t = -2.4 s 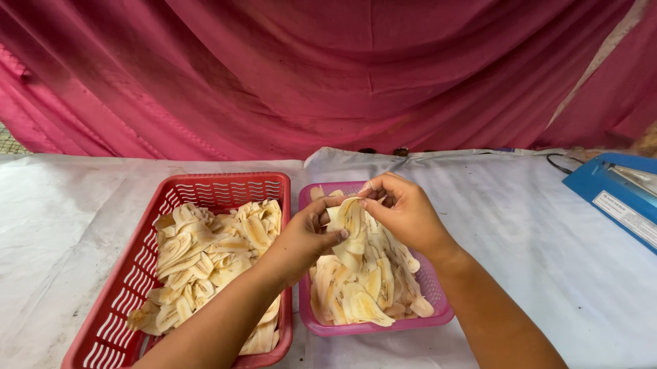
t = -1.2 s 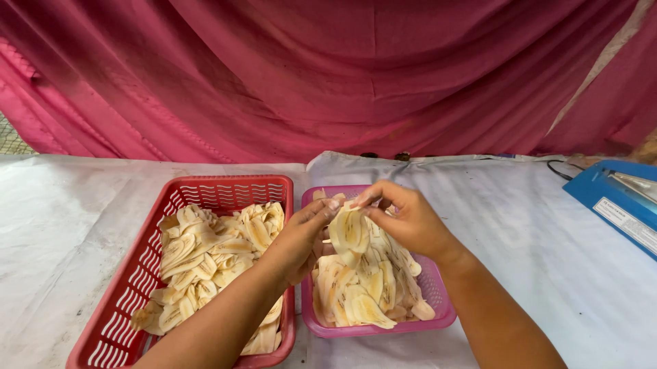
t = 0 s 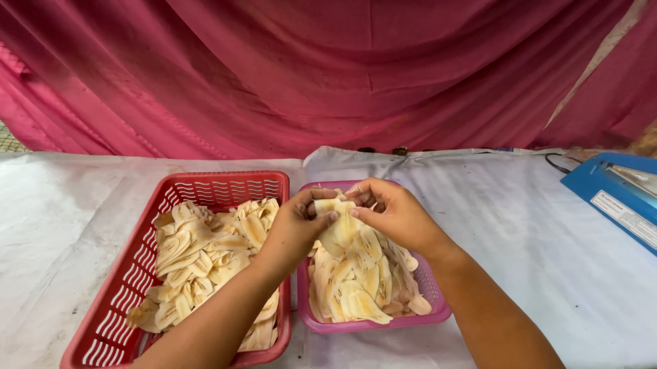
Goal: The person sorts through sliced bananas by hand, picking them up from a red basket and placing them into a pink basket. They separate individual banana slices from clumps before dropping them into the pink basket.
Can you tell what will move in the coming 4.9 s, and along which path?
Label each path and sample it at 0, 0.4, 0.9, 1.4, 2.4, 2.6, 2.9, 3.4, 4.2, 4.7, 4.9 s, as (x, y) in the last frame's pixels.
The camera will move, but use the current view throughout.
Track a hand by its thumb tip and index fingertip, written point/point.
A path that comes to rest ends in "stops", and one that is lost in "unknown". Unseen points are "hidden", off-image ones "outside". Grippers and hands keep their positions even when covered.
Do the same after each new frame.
clump of banana slices: (337, 221) (320, 212) (328, 208) (335, 213) (357, 207) (358, 209) (350, 202) (384, 196) (380, 205) (359, 217) (354, 202)
left hand: (333, 214)/(335, 196) (315, 197)/(315, 180) (320, 193)/(321, 174) (302, 182)/(305, 167) (344, 228)/(353, 202) (328, 217)/(341, 201) (306, 201)/(314, 184) (310, 197)/(309, 193) (351, 182)/(364, 198) (345, 207)/(358, 208) (326, 191)/(339, 191)
right hand: (354, 212)/(348, 199) (387, 192)/(380, 183) (350, 227)/(338, 213) (356, 228)/(345, 222) (372, 203)/(360, 202) (377, 202)/(367, 201) (377, 203)/(369, 199) (397, 186)/(390, 182) (383, 196)/(373, 188) (370, 220)/(356, 191) (383, 209)/(371, 182)

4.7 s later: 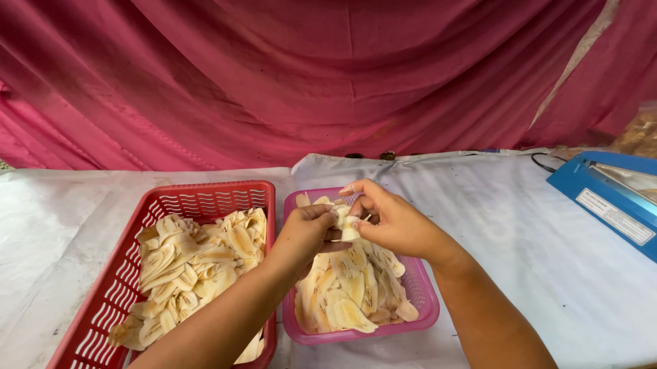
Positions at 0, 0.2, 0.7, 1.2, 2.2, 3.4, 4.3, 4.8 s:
clump of banana slices: (347, 222) (341, 208) (321, 196) (327, 205) (332, 204) (318, 183) hidden hidden
left hand: (334, 213)/(346, 214) (314, 198)/(327, 197) (302, 196)/(317, 192) (323, 209)/(325, 198) (325, 204)/(333, 199) (306, 195)/(310, 186) (250, 229)/(239, 217) (244, 220)/(242, 212)
right hand: (357, 226)/(343, 198) (370, 214)/(357, 188) (373, 186)/(366, 167) (360, 195)/(360, 188) (369, 192)/(370, 181) (370, 186)/(369, 176) (371, 190)/(370, 182) (368, 193)/(367, 184)

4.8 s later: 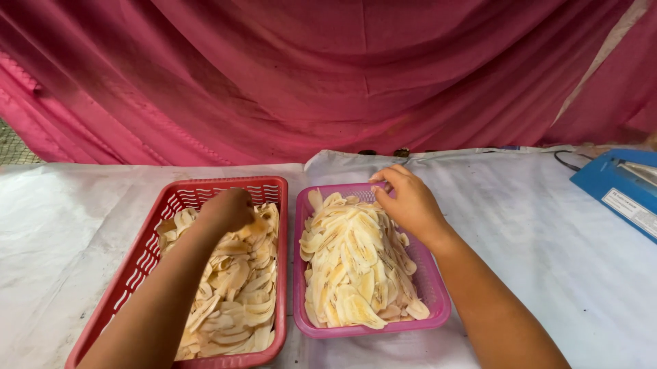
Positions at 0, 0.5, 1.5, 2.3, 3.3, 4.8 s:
long banana slice: (253, 224) (327, 201) hidden hidden hidden hidden
small banana slice: hidden hidden (249, 219) (329, 192) (372, 173) hidden
left hand: (252, 217)/(250, 210) (324, 200)/(320, 196) (249, 209)/(250, 206) (330, 208)/(314, 165) (295, 184)/(292, 146) (219, 242)/(224, 237)
right hand: (373, 190)/(372, 180) (347, 205)/(336, 193) (358, 197)/(358, 188) (340, 223)/(332, 211) (388, 171)/(382, 163) (373, 185)/(373, 179)

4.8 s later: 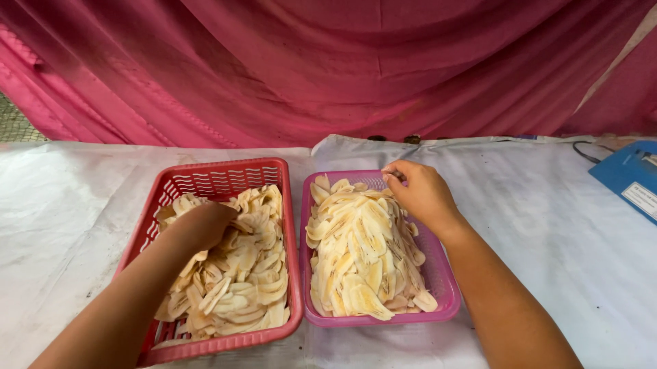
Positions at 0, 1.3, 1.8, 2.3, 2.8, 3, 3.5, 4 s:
large clump of banana slices: (224, 236) (267, 185) (333, 217) (342, 225) (318, 211) (322, 211) (320, 213) (333, 215)
left hand: (226, 231)/(231, 225) (262, 183)/(266, 182) (337, 216)/(345, 213) (334, 230)/(344, 210) (306, 214)/(316, 189) (315, 216)/(323, 190) (331, 220)/(332, 200) (333, 226)/(333, 199)
right hand: (386, 177)/(386, 170) (359, 205)/(351, 192) (353, 227)/(340, 207) (371, 194)/(362, 181) (381, 197)/(375, 192) (354, 217)/(350, 204) (345, 238)/(335, 211) (365, 210)/(352, 189)

